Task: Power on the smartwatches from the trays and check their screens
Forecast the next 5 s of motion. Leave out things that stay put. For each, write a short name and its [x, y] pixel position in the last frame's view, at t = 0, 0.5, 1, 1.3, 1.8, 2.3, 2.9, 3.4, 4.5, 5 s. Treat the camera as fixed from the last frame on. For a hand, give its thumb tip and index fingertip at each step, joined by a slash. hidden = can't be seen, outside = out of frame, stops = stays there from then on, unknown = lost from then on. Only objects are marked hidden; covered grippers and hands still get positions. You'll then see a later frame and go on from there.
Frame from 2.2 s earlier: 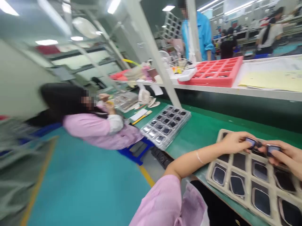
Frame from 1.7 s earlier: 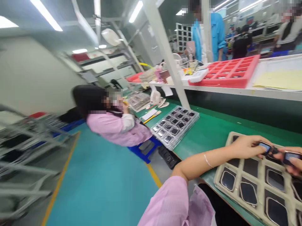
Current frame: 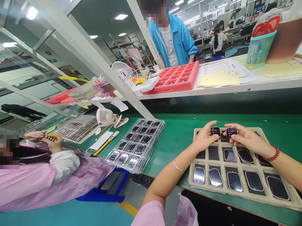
left hand: [219, 134]/[218, 124] [220, 138]/[221, 127] [220, 137]/[221, 133] [219, 137]/[221, 133] [219, 137]/[221, 133] [217, 135]/[218, 127] [218, 137]/[219, 126] [217, 136]/[220, 127] [219, 135]/[220, 123] [222, 140]/[221, 125]

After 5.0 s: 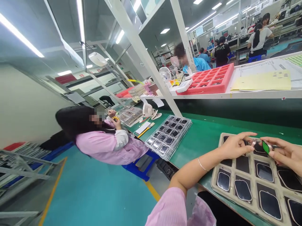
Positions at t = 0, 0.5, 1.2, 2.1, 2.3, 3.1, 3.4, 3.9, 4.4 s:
smartwatch with black screen: [251, 143] [252, 142] [245, 139] hidden hidden [226, 156] stops
smartwatch with black screen: hidden hidden [269, 148] [240, 160] stops
smartwatch with black screen: [265, 172] [265, 172] [265, 172] [265, 172] [265, 172] [254, 137] [256, 139] [260, 141] [255, 139]
smartwatch with black screen: [290, 180] [290, 180] [290, 180] [290, 180] [290, 180] [278, 144] stops
left hand: [256, 151]/[256, 134] [257, 151]/[257, 136] [250, 145]/[250, 134] [230, 159]/[232, 154] [255, 170]/[253, 162] [258, 139]/[259, 135] [259, 144]/[263, 134] [260, 140]/[264, 130] [255, 144]/[262, 134]

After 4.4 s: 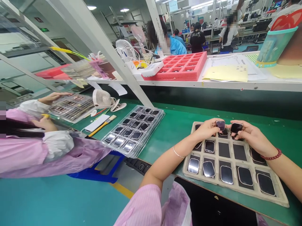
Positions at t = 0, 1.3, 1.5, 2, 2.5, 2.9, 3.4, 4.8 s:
left hand: [221, 130]/[226, 121] [222, 129]/[227, 126] [220, 126]/[224, 123] [221, 126]/[222, 125] [221, 129]/[221, 124] [218, 129]/[220, 123] [220, 122]/[221, 124] [222, 128]/[222, 126]
right hand: [235, 130]/[231, 122] [231, 130]/[227, 128] [229, 128]/[225, 126] [230, 126]/[225, 126] [230, 129]/[226, 122] [228, 130]/[226, 125] [232, 125]/[226, 126] [229, 129]/[225, 127]

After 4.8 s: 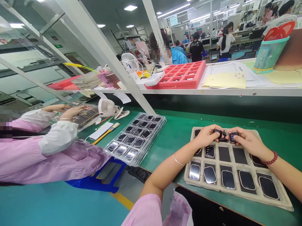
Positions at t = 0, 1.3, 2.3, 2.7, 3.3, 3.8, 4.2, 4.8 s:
smartwatch with black screen: [234, 137] [232, 134] [232, 134] [233, 133] [232, 131] [230, 136] [229, 136] [231, 133]
left hand: [223, 134]/[223, 132] [220, 136]/[222, 127] [219, 135]/[222, 127] [217, 134]/[222, 126] [221, 131]/[221, 120] [225, 138]/[224, 123] [225, 138]/[225, 125] [222, 133]/[223, 126]
right hand: [230, 135]/[226, 134] [229, 138]/[225, 130] [231, 138]/[225, 130] [233, 139]/[226, 129] [232, 132]/[229, 122] [229, 138]/[224, 130] [229, 140]/[224, 131] [231, 134]/[226, 127]

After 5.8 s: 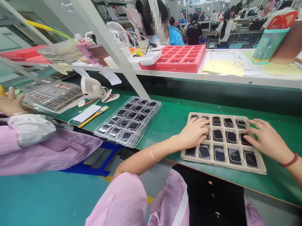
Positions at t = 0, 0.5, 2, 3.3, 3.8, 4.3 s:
smartwatch with black screen: [191, 151] [205, 125] [211, 115] [202, 114] [203, 116] [207, 114]
smartwatch with black screen: [246, 139] [223, 119] [224, 114] [205, 106] [211, 109] [226, 111]
left hand: [206, 138]/[206, 137] [207, 129]/[209, 125] [214, 114]/[214, 110] [204, 105]/[206, 107] [209, 110]/[209, 110] [210, 110]/[212, 110]
right hand: [243, 138]/[243, 136] [221, 121]/[220, 118] [226, 114]/[220, 111] [201, 137]/[202, 142] [218, 106]/[217, 106] [227, 107]/[225, 110]

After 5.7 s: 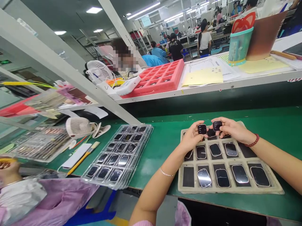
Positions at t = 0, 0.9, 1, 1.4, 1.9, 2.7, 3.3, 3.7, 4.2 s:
left hand: [204, 137]/[204, 123] [206, 133]/[206, 128] [206, 134]/[206, 128] [204, 134]/[206, 128] [206, 133]/[206, 128] [203, 135]/[205, 126] [204, 130]/[205, 124] [206, 134]/[206, 125] [207, 134]/[207, 130]
right hand: [217, 130]/[211, 122] [213, 131]/[210, 128] [213, 131]/[210, 129] [214, 132]/[211, 130] [213, 132]/[211, 129] [214, 134]/[211, 129] [214, 130]/[209, 127] [215, 130]/[211, 125] [213, 132]/[210, 130]

